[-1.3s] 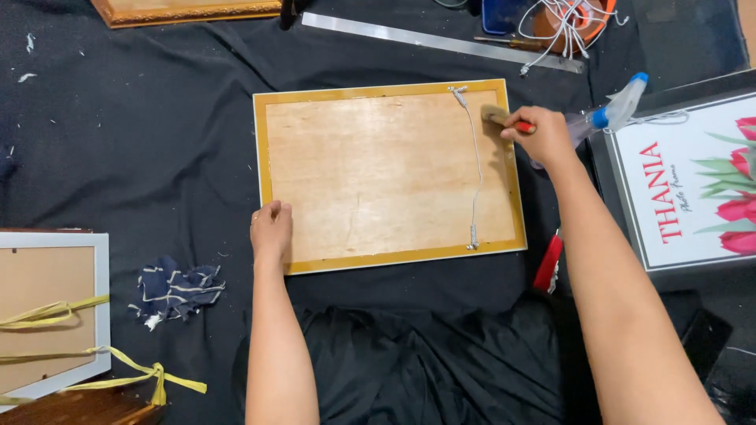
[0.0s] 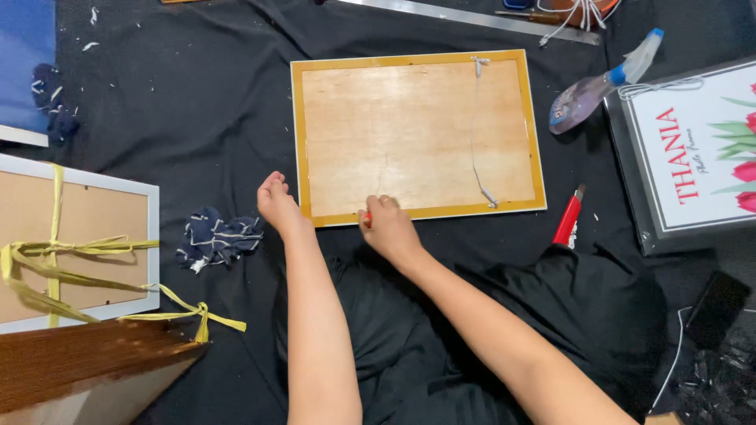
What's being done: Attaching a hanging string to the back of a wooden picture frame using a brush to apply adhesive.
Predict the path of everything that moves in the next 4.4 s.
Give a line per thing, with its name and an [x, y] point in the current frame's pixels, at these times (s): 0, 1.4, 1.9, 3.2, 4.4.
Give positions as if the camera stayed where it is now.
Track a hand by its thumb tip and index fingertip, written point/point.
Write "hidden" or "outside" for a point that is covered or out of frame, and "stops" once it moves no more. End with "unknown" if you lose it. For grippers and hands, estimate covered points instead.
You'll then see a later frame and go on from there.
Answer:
paintbrush with red-tipped wooden handle: [369, 216] [399, 206] [318, 194] [416, 65] [386, 116]
left hand: [275, 179]/[276, 171] [264, 177]/[266, 174] [268, 170]/[272, 168] [290, 168]/[296, 166] [293, 159]/[291, 160]
right hand: [361, 215]/[372, 214] [391, 201]/[397, 206] [318, 182]/[320, 181] [428, 47]/[433, 52] [392, 102]/[396, 104]

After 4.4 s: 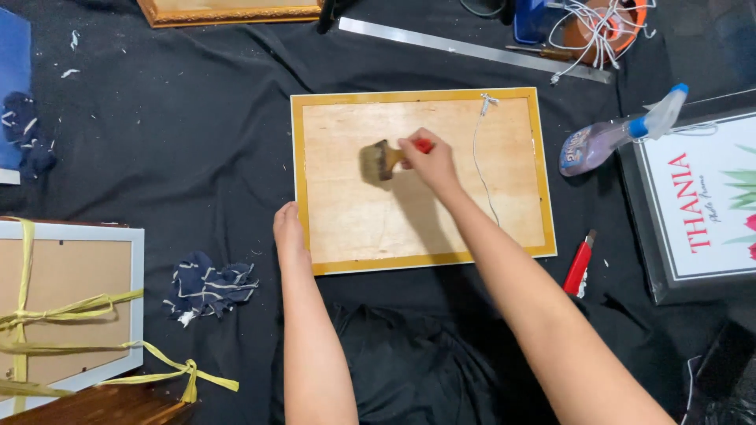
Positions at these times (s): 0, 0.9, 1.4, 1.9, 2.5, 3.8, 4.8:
paintbrush with red-tipped wooden handle: [395, 156] [404, 197] [392, 215] [575, 211] [353, 252] [573, 238] [569, 216]
left hand: [293, 201]/[291, 199] [294, 203]/[292, 201] [285, 206]/[282, 208] [290, 211]/[283, 211] [287, 216]/[281, 214] [298, 228]/[292, 225] [307, 203]/[283, 200]
right hand: [401, 142]/[404, 144] [401, 193]/[409, 194] [399, 200]/[402, 202] [575, 198]/[584, 205] [341, 247]/[350, 246] [578, 228]/[579, 232] [528, 196]/[541, 184]

